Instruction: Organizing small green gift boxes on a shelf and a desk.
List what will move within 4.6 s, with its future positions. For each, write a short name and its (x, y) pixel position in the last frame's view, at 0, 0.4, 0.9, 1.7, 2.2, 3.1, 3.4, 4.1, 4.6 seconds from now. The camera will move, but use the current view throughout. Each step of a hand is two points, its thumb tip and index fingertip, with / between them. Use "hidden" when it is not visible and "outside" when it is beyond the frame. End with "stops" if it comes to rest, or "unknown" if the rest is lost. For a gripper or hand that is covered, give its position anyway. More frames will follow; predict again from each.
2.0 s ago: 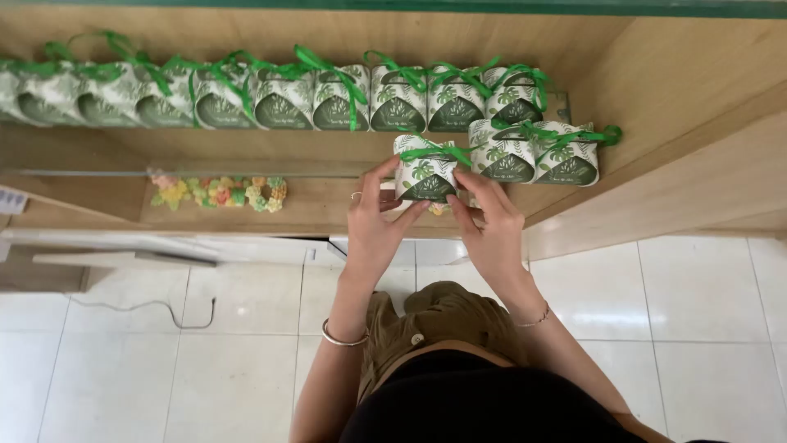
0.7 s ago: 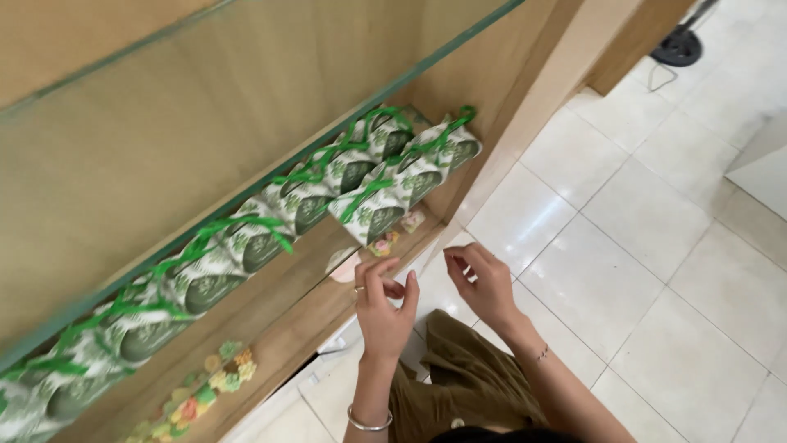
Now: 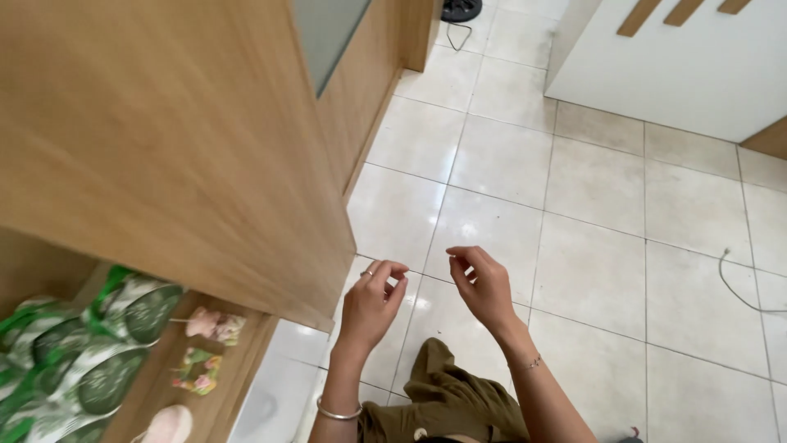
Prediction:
left hand: (404, 280)/(403, 273) (500, 187)/(498, 184) (522, 59)/(520, 59) outside outside outside outside outside outside
right hand: (452, 261)/(449, 252) (557, 180)/(553, 173) (566, 68)/(564, 64) outside outside outside outside outside outside

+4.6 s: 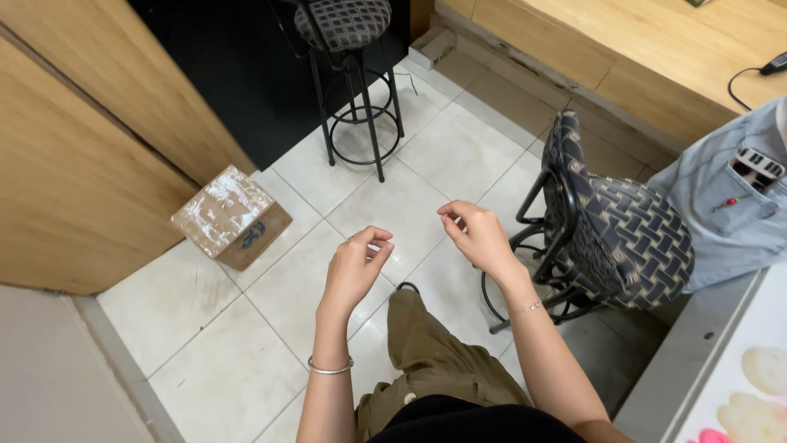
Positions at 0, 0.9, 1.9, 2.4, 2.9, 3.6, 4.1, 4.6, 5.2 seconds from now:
left hand: (390, 246)/(387, 239) (489, 24)/(489, 25) outside outside outside outside outside outside outside
right hand: (444, 219)/(441, 211) (501, 48)/(501, 48) outside outside outside outside outside outside outside

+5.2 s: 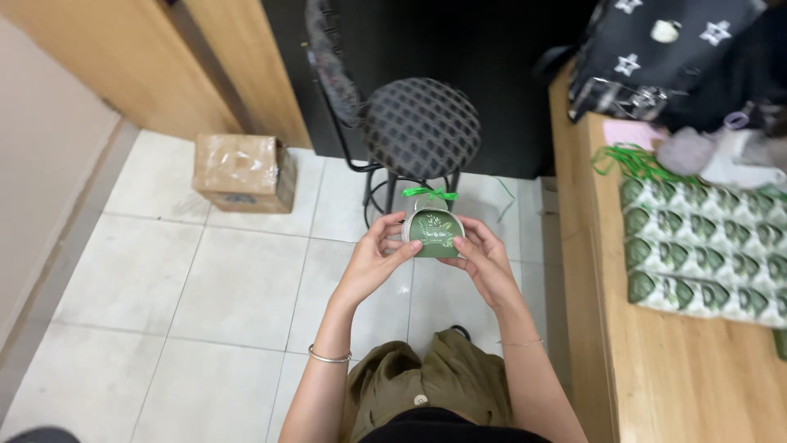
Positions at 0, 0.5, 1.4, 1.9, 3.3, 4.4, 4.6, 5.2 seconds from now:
green leaf-print gift box with ribbon: (433, 229) (261, 197) outside outside hidden hidden hidden hidden
left hand: (419, 245)/(405, 215) (251, 220)/(234, 213) outside outside unknown
right hand: (458, 237)/(452, 220) (287, 186)/(279, 181) outside outside unknown

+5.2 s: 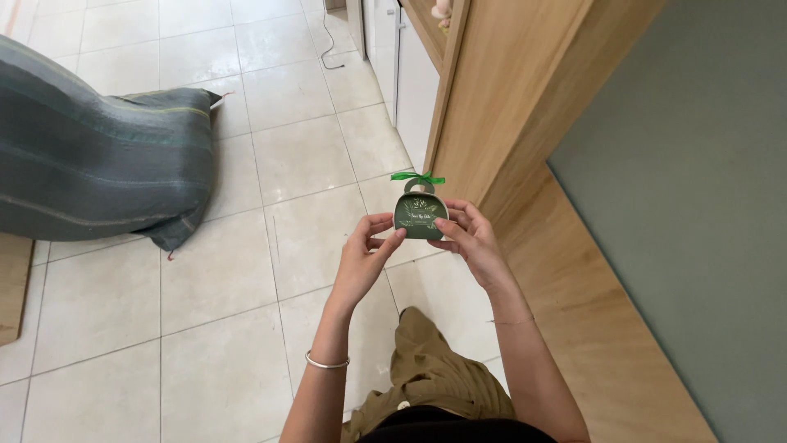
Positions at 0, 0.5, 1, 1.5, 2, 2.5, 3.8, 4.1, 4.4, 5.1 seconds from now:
green leaf-print gift box with ribbon: (419, 213) (392, 68) outside outside outside outside outside outside outside hidden
left hand: (402, 233)/(392, 215) (377, 73)/(370, 69) outside outside outside outside outside outside outside (347, 84)/(350, 91)
right hand: (441, 219)/(440, 203) (409, 65)/(409, 61) outside outside outside outside outside outside outside (309, 108)/(309, 115)

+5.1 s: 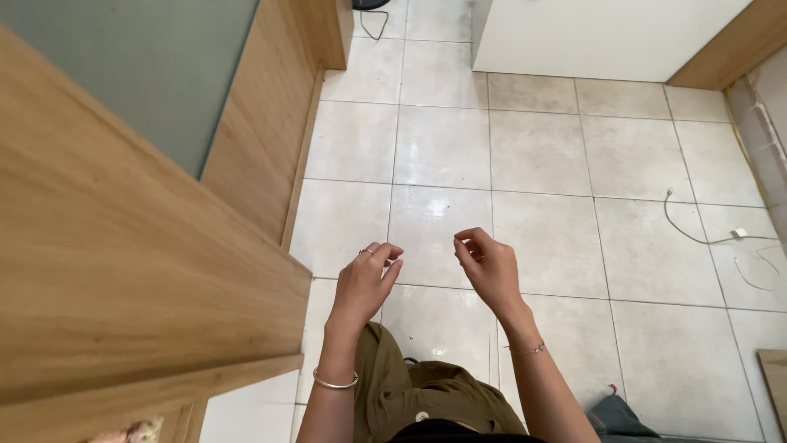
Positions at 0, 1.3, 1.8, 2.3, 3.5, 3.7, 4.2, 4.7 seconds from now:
left hand: (399, 261)/(397, 256) outside outside outside outside outside outside outside
right hand: (457, 242)/(458, 240) outside outside outside outside outside outside outside

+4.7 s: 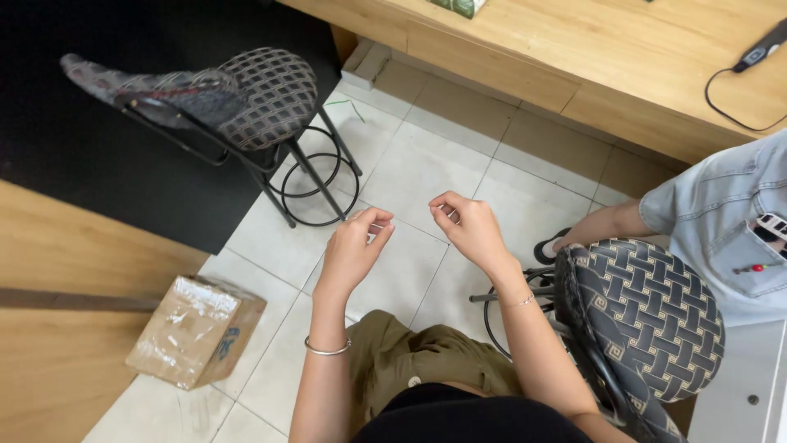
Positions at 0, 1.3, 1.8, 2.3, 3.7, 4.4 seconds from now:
green leaf-print gift box with ribbon: hidden outside outside outside outside (351, 23)
left hand: (391, 225)/(389, 220) outside outside outside outside (349, 33)/(326, 37)
right hand: (434, 211)/(434, 206) outside outside outside outside outside

